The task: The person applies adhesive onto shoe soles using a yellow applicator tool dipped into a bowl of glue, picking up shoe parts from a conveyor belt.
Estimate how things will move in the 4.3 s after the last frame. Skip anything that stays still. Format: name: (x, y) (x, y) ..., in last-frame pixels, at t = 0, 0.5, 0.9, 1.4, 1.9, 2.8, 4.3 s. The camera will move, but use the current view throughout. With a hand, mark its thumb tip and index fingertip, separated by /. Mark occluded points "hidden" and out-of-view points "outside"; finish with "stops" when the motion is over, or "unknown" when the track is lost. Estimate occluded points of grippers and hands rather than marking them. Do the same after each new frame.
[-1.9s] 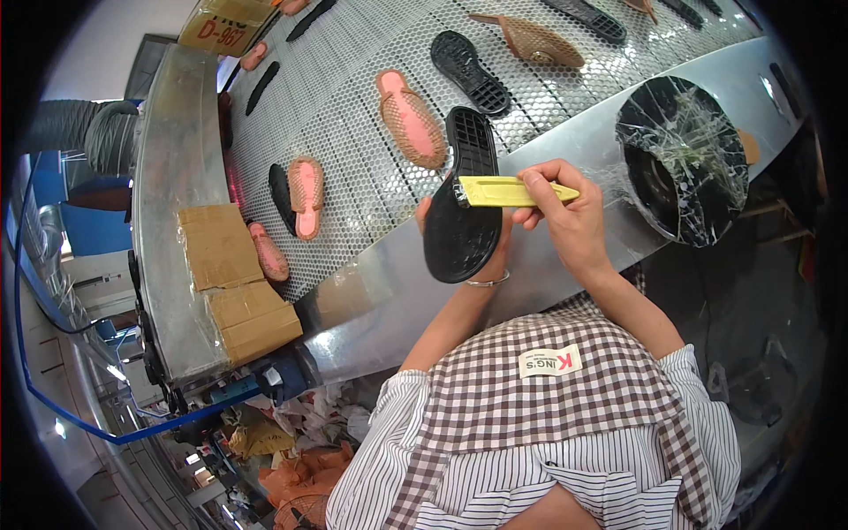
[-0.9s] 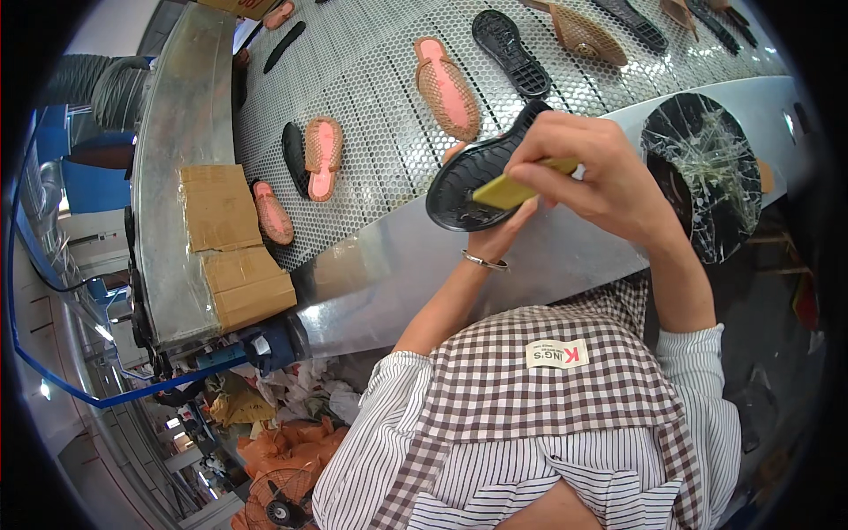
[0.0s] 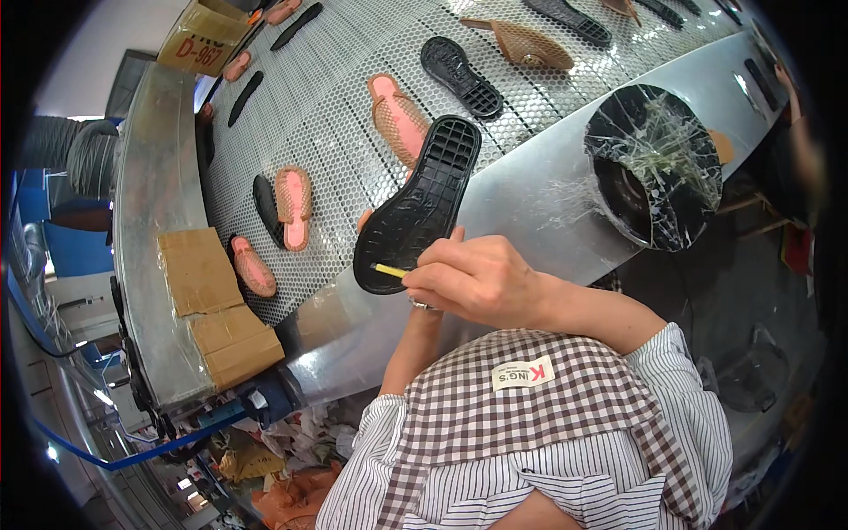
yellow glue brush: (395, 272) (507, 205) (489, 160) (453, 211) (474, 178) (652, 202) (552, 188)
black rubber shoe sole: (419, 205) (406, 212) (458, 228) (432, 232) (430, 203) (390, 96) (390, 96)
black rubber shoe sole: (266, 208) (266, 208) (266, 208) (266, 208) (266, 208) (264, 216) (483, 274)
left hand: (438, 225)/(400, 197) (353, 228)/(411, 194) (400, 225)/(469, 216) (385, 241)/(441, 224) (366, 218)/(413, 195) (292, 205)/(270, 213) (431, 248)/(472, 231)
right hand: (420, 289)/(425, 277) (522, 205)/(519, 198) (488, 158)/(489, 156) (457, 207)/(459, 199) (479, 170)/(480, 167) (676, 203)/(671, 195) (575, 171)/(566, 171)

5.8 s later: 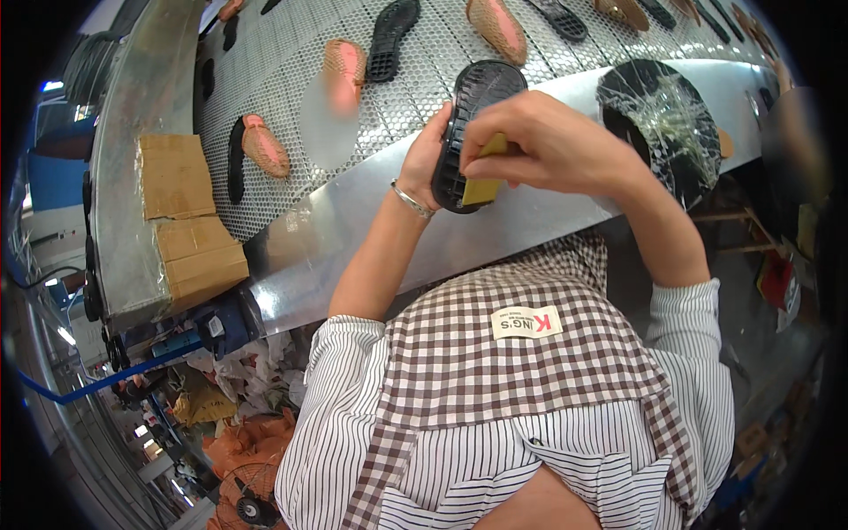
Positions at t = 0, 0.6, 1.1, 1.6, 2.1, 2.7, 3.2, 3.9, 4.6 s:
yellow glue brush: (486, 170) (471, 144) (621, 99) (668, 157) (655, 164) (592, 121) (562, 123) (479, 141) (463, 132)
black rubber shoe sole: (473, 132) (463, 168) (451, 130) (438, 119) (425, 130) (431, 158) (440, 159) (438, 132) (441, 146)
left hand: (449, 106)/(503, 119) (453, 112)/(495, 127) (427, 118)/(460, 106) (463, 141)/(416, 88) (447, 152)/(419, 112) (470, 204)/(445, 156) (482, 200)/(427, 140) (487, 158)/(465, 133) (503, 169)/(486, 128)
right hand: (478, 173)/(480, 162) (487, 159)/(487, 148) (629, 107)/(630, 94) (676, 149)/(675, 149) (661, 151)/(657, 154) (618, 108)/(608, 110) (581, 107)/(569, 110) (495, 124)/(486, 132) (459, 115)/(460, 113)

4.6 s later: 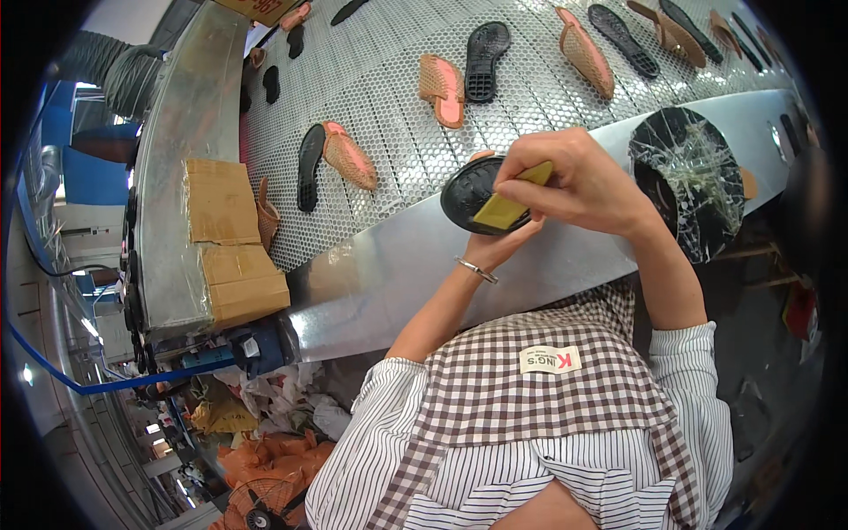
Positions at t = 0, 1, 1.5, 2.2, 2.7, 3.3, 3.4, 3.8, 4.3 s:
yellow glue brush: (511, 196) (527, 140) (497, 198) (600, 217) (629, 227) (686, 215) (681, 214) (676, 214) (631, 188)
black rubber shoe sole: (485, 193) (485, 201) (406, 132) (447, 93) stops
black rubber shoe sole: (309, 167) (309, 167) (309, 167) (341, 145) (293, 162) (539, 187) (540, 186) (519, 185) (529, 202)
left hand: (541, 220)/(527, 182) (426, 197)/(504, 185) (365, 120)/(407, 111) (349, 170)/(338, 168) (308, 163)/(283, 160) (490, 175)/(538, 179) (491, 176)/(540, 180) (473, 178)/(519, 179) (486, 189)/(534, 195)
right hand: (509, 181)/(509, 179) (536, 131)/(534, 131) (521, 206)/(518, 197) (610, 216)/(606, 211) (639, 224)/(636, 221) (694, 209)/(691, 209) (689, 206)/(688, 205) (683, 205)/(681, 207) (653, 176)/(644, 178)

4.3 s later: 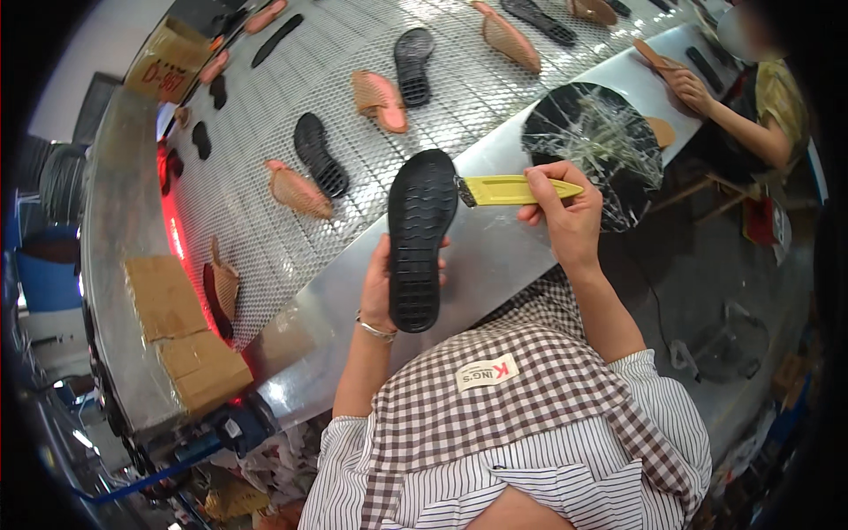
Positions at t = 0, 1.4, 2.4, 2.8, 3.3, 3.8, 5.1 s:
yellow glue brush: (517, 191) (426, 280) (572, 173) (583, 197) (548, 220) (443, 210) (368, 270)
black rubber shoe sole: (417, 240) (404, 238) (357, 247) (361, 228) (350, 259) (346, 276) (381, 238)
left hand: (380, 235)/(429, 225) (387, 215)/(420, 212) (328, 247)/(356, 219) (361, 252)/(325, 214) (387, 280)/(327, 249) (406, 274)/(354, 254) (442, 247)/(428, 238)
right hand: (536, 171)/(529, 175) (417, 274)/(421, 268) (571, 165)/(575, 156) (585, 184)/(585, 184) (564, 198)/(558, 200) (459, 190)/(452, 193) (362, 253)/(368, 254)

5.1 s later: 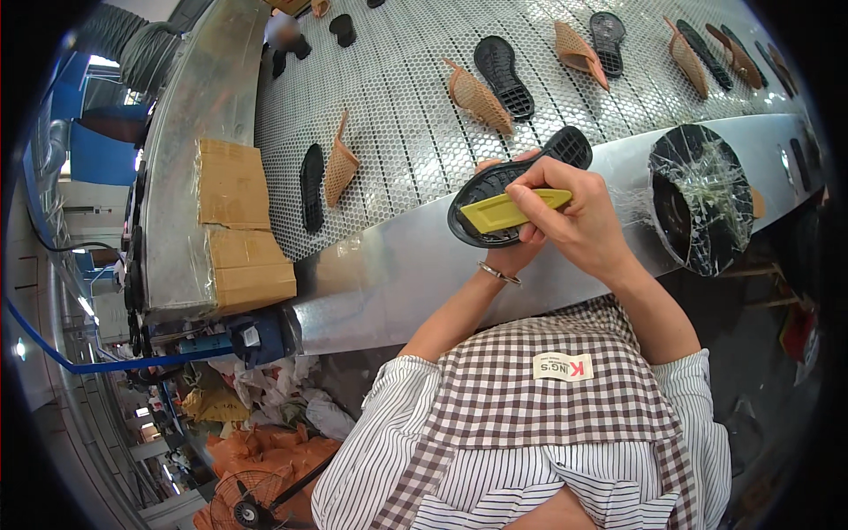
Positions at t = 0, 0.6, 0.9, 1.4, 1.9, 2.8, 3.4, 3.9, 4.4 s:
yellow glue brush: (514, 208) (516, 173) (531, 162) (526, 139) (500, 216) (697, 217) (687, 227) (644, 208) (611, 180)
black rubber shoe sole: (517, 189) (476, 190) (444, 194) (491, 209) (455, 173) (466, 110) stops
black rubber shoe sole: (311, 188) (311, 188) (311, 188) (311, 188) (311, 188) (309, 215) (385, 188) (521, 210) (534, 228)
left hand: (556, 224)/(545, 211) (530, 208)/(507, 161) (430, 199)/(465, 171) (448, 202)/(505, 194) (423, 158)/(465, 152) (329, 200)/(301, 202) (348, 191)/(383, 183) (473, 201)/(518, 213) (491, 216)/(533, 229)
right hand: (517, 189)/(518, 194) (515, 167)/(519, 167) (544, 141)/(539, 144) (539, 121)/(534, 125) (510, 209)/(508, 202) (713, 219)/(711, 217) (695, 218)/(693, 220) (669, 196)/(660, 199) (627, 167)/(619, 170)

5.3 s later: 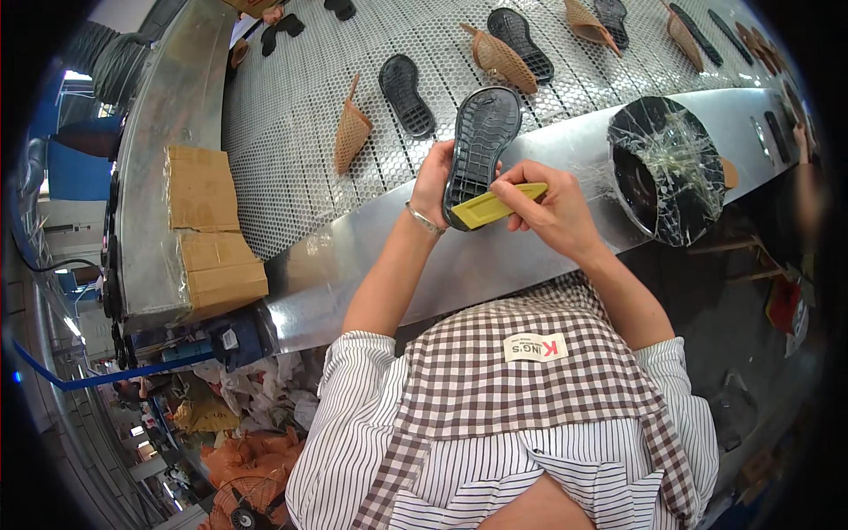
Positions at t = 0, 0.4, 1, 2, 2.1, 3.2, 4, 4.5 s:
yellow glue brush: (497, 204) (494, 216) hidden (658, 196) (659, 196) (554, 171) (497, 191) (488, 180)
black rubber shoe sole: (478, 156) (505, 177) (498, 187) (440, 160) (441, 161) (476, 188) (479, 160) (501, 182)
left hand: (454, 143)/(491, 147) (474, 157)/(509, 170) (475, 155)/(514, 172) (435, 186)/(408, 143) (436, 188)/(407, 143) (503, 218)/(458, 165) (479, 188)/(490, 188) (540, 218)/(527, 209)
right hand: (503, 180)/(503, 189) (486, 212)/(485, 203) (526, 160)/(527, 149) (664, 183)/(661, 187) (666, 182)/(661, 185) (572, 156)/(562, 158) (512, 172)/(506, 181) (490, 158)/(493, 163)

